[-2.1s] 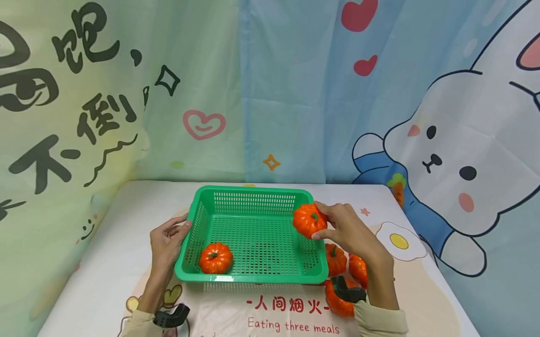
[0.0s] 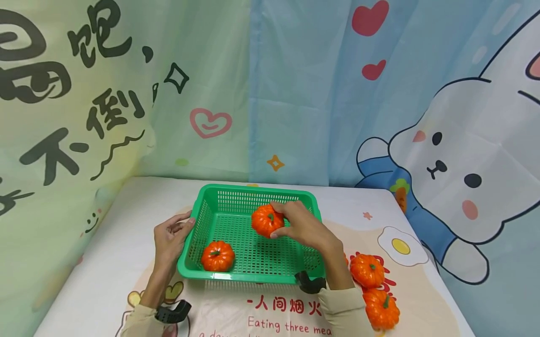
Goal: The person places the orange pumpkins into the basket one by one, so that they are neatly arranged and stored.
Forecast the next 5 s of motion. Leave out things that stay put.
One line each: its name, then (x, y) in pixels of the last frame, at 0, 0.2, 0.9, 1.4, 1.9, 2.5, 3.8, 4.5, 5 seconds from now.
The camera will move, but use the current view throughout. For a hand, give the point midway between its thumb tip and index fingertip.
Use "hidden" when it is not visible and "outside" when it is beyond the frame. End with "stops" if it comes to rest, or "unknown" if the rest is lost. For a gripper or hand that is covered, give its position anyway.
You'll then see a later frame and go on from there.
small orange pumpkin: (267, 221) (265, 221) (250, 223) (243, 221) (237, 220) (230, 216) (224, 227) stops
right hand: (274, 225) (271, 226) (258, 223) (250, 220) (244, 219) (239, 214) (232, 224) (233, 223) (239, 224)

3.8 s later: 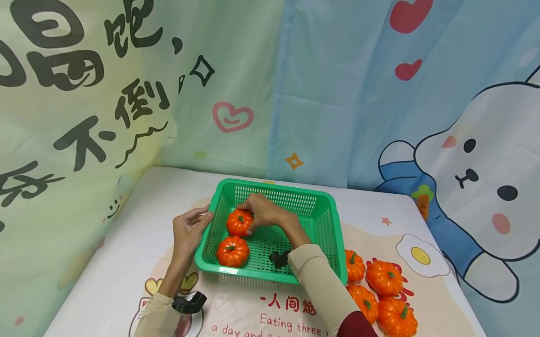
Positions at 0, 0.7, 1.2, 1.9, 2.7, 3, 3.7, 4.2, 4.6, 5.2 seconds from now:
right hand: (248, 220) (249, 220) (255, 221) (288, 218) (334, 231) (350, 236) (356, 255) stops

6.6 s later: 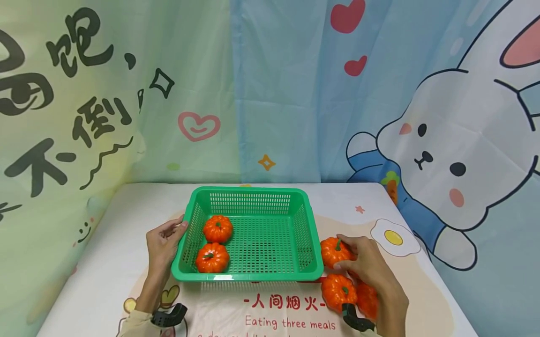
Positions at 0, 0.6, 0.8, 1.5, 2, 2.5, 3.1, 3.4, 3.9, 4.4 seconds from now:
small orange pumpkin: (336, 253) (342, 253) (342, 253) (344, 252) (339, 250) (332, 247) (313, 243) (303, 243) (288, 245) (277, 249)
right hand: (338, 247) (345, 247) (346, 247) (347, 247) (342, 245) (335, 240) (318, 237) (308, 238) (293, 240) (282, 244)

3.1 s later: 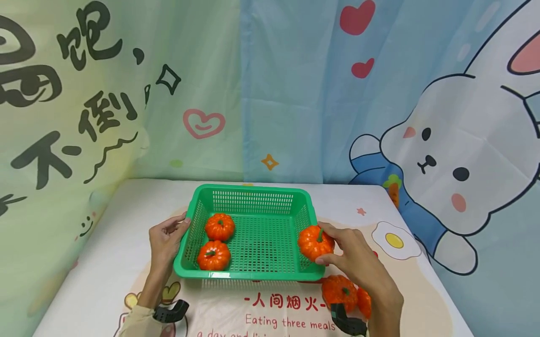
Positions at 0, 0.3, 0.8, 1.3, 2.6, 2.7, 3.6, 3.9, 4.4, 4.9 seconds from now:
small orange pumpkin: (316, 243) (306, 243) (291, 245) (280, 248) (256, 255) (256, 255) (249, 258) stops
right hand: (320, 238) (310, 238) (295, 240) (284, 244) (260, 253) stops

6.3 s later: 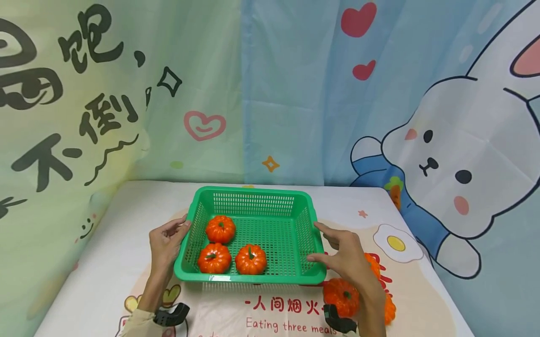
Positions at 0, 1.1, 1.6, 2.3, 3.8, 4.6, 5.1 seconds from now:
small orange pumpkin: (370, 266) (370, 266) (370, 266) (363, 267) (360, 260) stops
right hand: (316, 236) (359, 245) (366, 254) (365, 260) (361, 255) stops

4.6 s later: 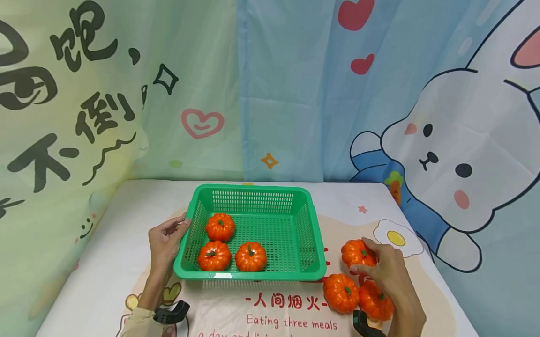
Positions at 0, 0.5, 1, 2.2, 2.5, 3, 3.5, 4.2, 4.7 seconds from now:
small orange pumpkin: (359, 256) (359, 255) (358, 252) (345, 246) (342, 243) (333, 238) (318, 235) (297, 229) (280, 224)
right hand: (358, 250) (359, 250) (359, 246) (345, 242) (342, 239) (334, 233) (318, 230) (298, 225) (280, 226)

